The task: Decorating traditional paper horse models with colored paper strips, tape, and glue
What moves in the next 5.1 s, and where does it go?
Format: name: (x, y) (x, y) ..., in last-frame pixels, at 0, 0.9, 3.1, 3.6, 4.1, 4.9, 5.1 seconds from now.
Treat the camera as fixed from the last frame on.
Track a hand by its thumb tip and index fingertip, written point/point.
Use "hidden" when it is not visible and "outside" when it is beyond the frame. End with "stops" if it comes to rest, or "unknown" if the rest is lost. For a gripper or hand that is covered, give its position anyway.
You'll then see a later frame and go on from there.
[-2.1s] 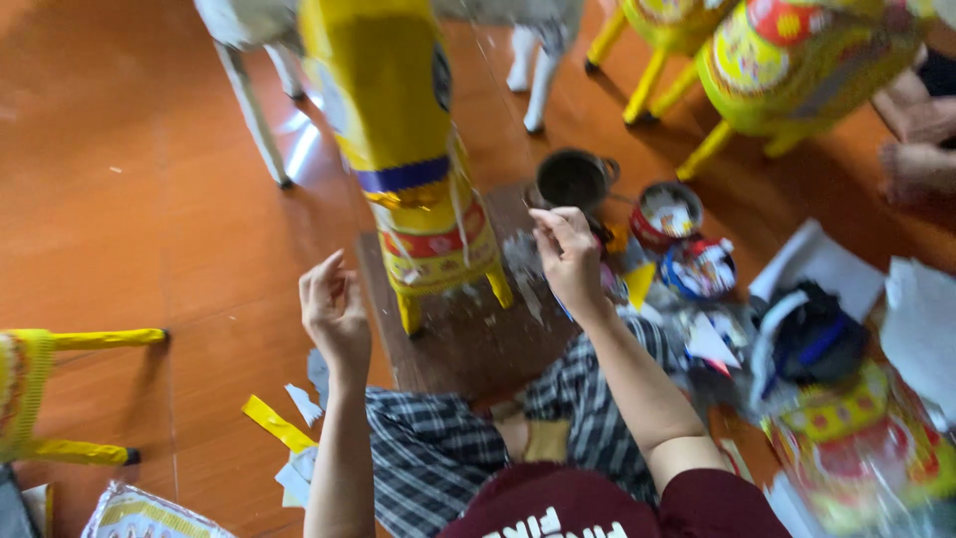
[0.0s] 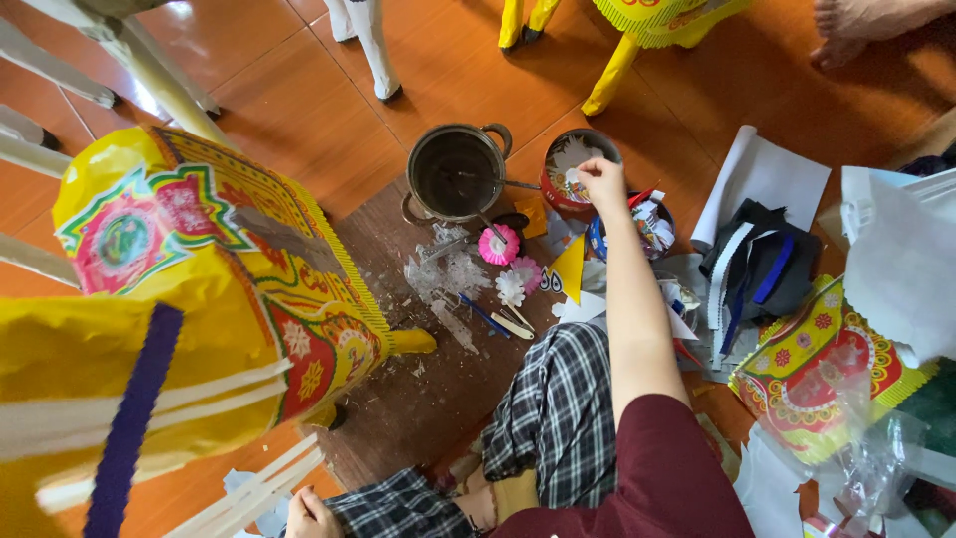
small paper flower cutout: (575, 179) (450, 445) (444, 150) hidden hidden (412, 394) (402, 409)
small paper flower cutout: (575, 179) (443, 445) hidden hidden hidden (400, 401) (404, 397)
left hand: (304, 488)/(309, 488) (434, 451)/(437, 444) unknown
right hand: (579, 174)/(577, 171) (450, 442)/(452, 441) (452, 145)/(442, 141) (439, 165)/(438, 167) (448, 177)/(447, 174) (424, 390)/(413, 391) (415, 407)/(398, 410)

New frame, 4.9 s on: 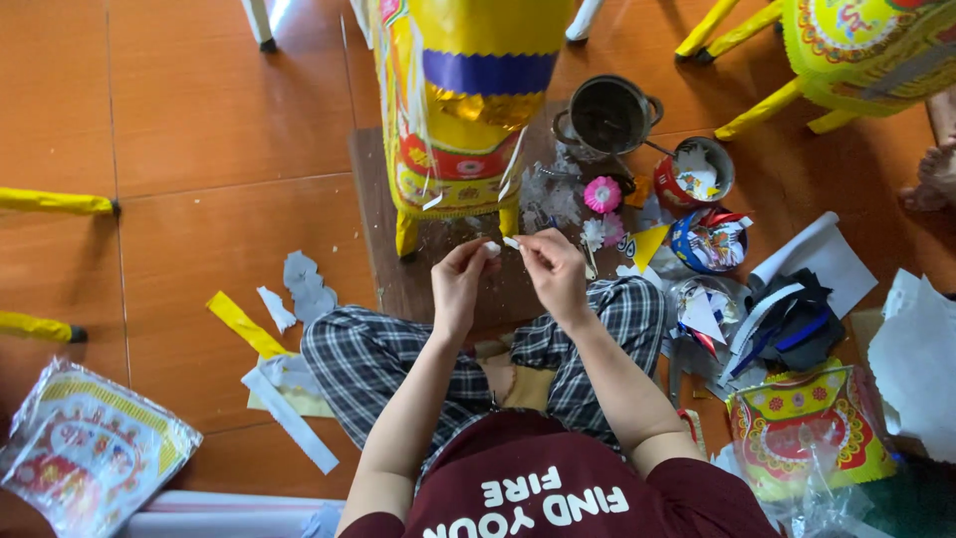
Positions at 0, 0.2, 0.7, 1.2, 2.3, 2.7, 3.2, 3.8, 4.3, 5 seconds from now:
left hand: (489, 251)/(490, 243) (489, 253)/(492, 243) (485, 254)/(484, 244) (496, 246)/(493, 238) (420, 64)/(411, 15) (427, 86)/(420, 17) (429, 98)/(423, 9) (398, 97)/(402, 29) (386, 236)/(388, 218) (306, 274)/(301, 267)
right hand: (521, 245)/(514, 240) (510, 252)/(498, 245) (508, 255)/(495, 254) (502, 257)/(497, 255) (562, 37)/(561, 24) (562, 33)/(564, 9) (567, 33)/(564, 10) (557, 19)/(559, 18) (505, 270)/(507, 265) (628, 246)/(631, 245)

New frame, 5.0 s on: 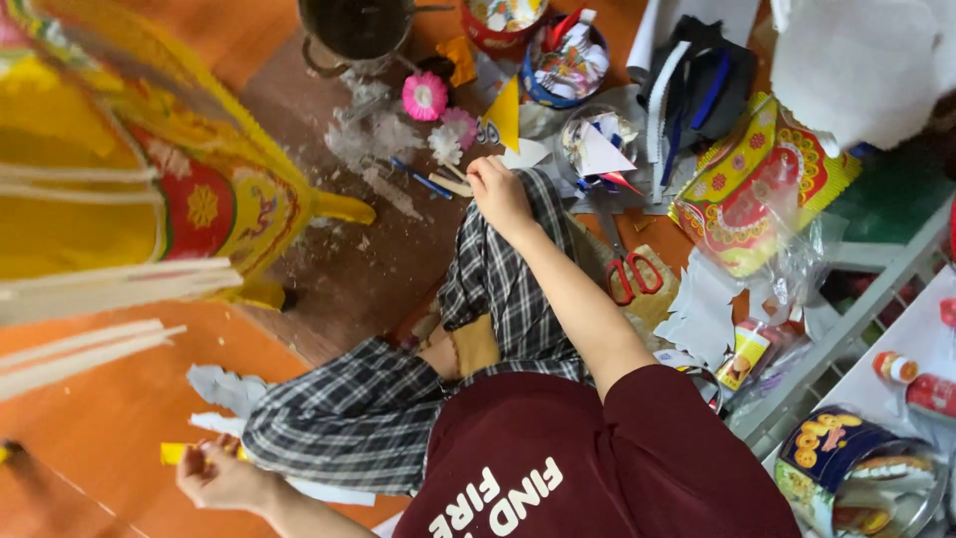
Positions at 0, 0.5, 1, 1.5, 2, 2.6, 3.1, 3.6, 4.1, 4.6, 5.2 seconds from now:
white fringed paper forelock: (217, 424) (217, 424) (217, 424) (212, 433) (369, 326) (375, 323) (408, 281) (499, 226) (481, 228) (395, 336) (365, 349)
folded white fringed paper: (217, 424) (217, 424) (217, 424) (211, 434) (362, 326) (363, 325) (299, 330) (242, 357) (228, 373) (209, 454) (209, 454)
left hand: (203, 447)/(192, 446) outside outside (196, 441)/(208, 448) (362, 335)/(362, 320) (363, 327)/(362, 319) (299, 332)/(297, 323) (238, 353)/(245, 357) (234, 363)/(211, 370) (373, 362)/(370, 320) (359, 360)/(361, 358)
right hand: (470, 176)/(472, 174) (455, 206)/(451, 203) (472, 199)/(471, 197) (489, 197)/(487, 192) (348, 321)/(350, 307) (365, 318)/(363, 309) (400, 277)/(378, 260) (492, 208)/(472, 198) (467, 221)/(453, 204) (374, 350)/(344, 307) (351, 352)/(338, 343)

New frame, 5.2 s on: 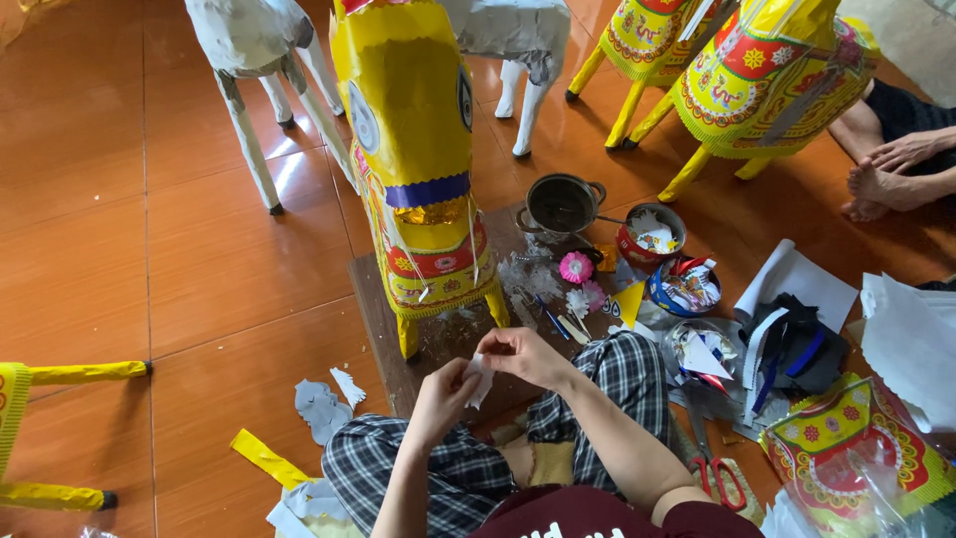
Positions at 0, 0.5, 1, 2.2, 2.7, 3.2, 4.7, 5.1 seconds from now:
white fringed paper forelock: (478, 381) (473, 373) (476, 356) (428, 138) (429, 133) (421, 117) (418, 113) (415, 131)
left hand: (477, 381)/(476, 382) (476, 377)/(469, 360) (483, 375)/(457, 327) (436, 161)/(374, 88) (435, 154)/(360, 79) (380, 71)/(323, 9) (409, 159)/(336, 100) (413, 169)/(342, 106)
right hand: (481, 366)/(473, 358) (475, 350)/(475, 349) (482, 329)/(485, 327) (405, 75)/outside (451, 34)/outside (433, 89)/(446, 9) (480, 171)/(440, 146) (440, 141)/(388, 98)

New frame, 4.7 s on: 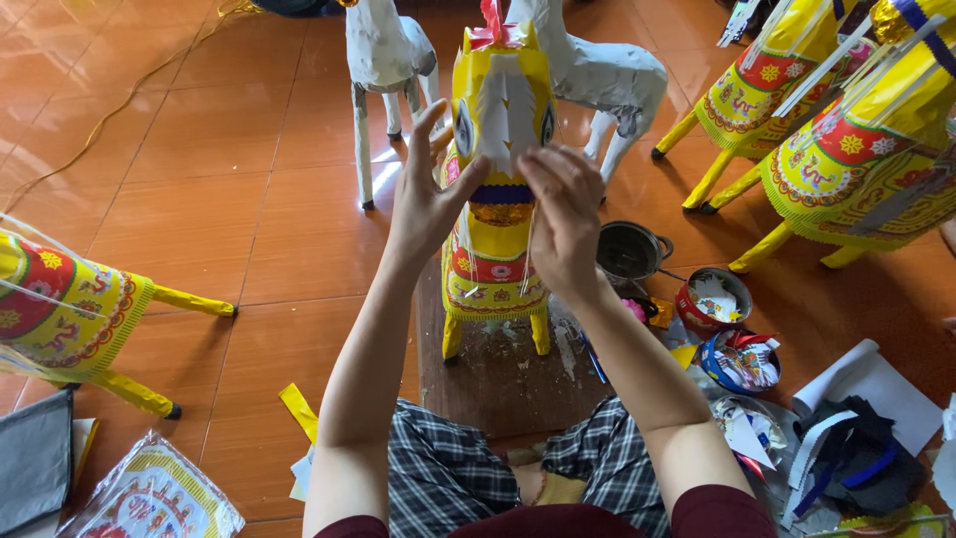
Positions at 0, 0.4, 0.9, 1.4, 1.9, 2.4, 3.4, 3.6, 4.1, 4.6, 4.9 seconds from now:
left hand: (489, 160)/(443, 103) (490, 170)/(446, 109) (481, 178)/(481, 130) (440, 220)/(439, 181) (462, 230)/(464, 189) (449, 225)/(441, 179) (468, 242)/(490, 208) (457, 240)/(482, 210) (487, 246)/(496, 218) stops
right hand: (547, 183)/(517, 153) (517, 146)/(484, 108) (593, 129)/(536, 84) (588, 203)/(573, 181) (558, 207)/(549, 181) (560, 203)/(552, 178) (513, 262)/(496, 244) (514, 261)/(499, 241) (510, 229)/(519, 218) (499, 225)/(522, 214) (505, 222)/(517, 215)

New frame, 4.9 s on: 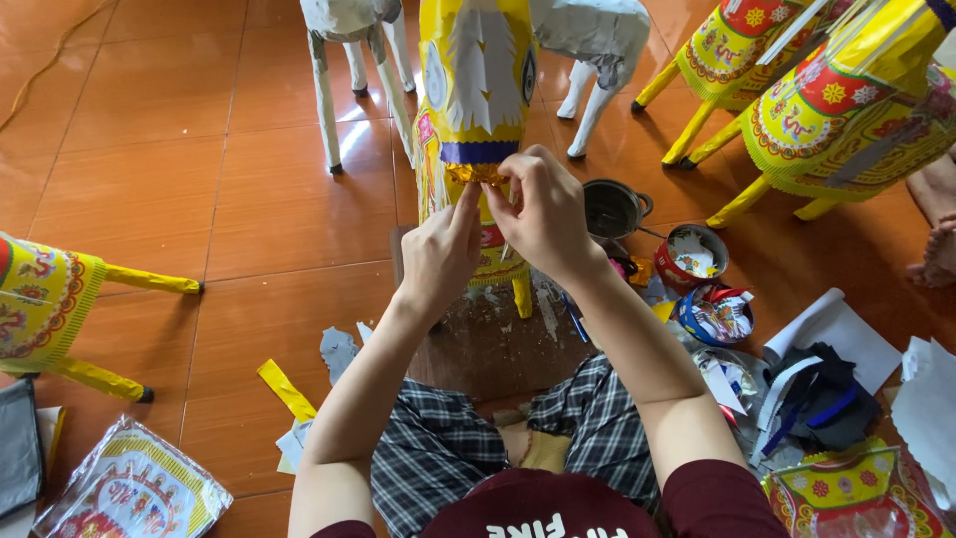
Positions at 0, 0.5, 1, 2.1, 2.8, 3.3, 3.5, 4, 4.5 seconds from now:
blue ballpoint pen: (577, 324) (577, 324) (577, 324) (577, 324) (577, 324) (568, 292) (577, 272) (664, 70) outside
left hand: (472, 211)/(478, 177) (476, 206)/(479, 171) (475, 205)/(468, 177) (453, 197)/(452, 189) (427, 225)/(436, 204) (330, 218)/(304, 180) (406, 191)/(359, 142) (449, 152)/(428, 111) (468, 164)/(448, 121)
right hand: (489, 181)/(502, 173) (495, 186)/(490, 168) (574, 279)/(578, 251) (615, 338)/(609, 325) (571, 321)/(567, 318) (556, 314)/(562, 312) (584, 286)/(585, 276) (673, 79)/(681, 66) outside

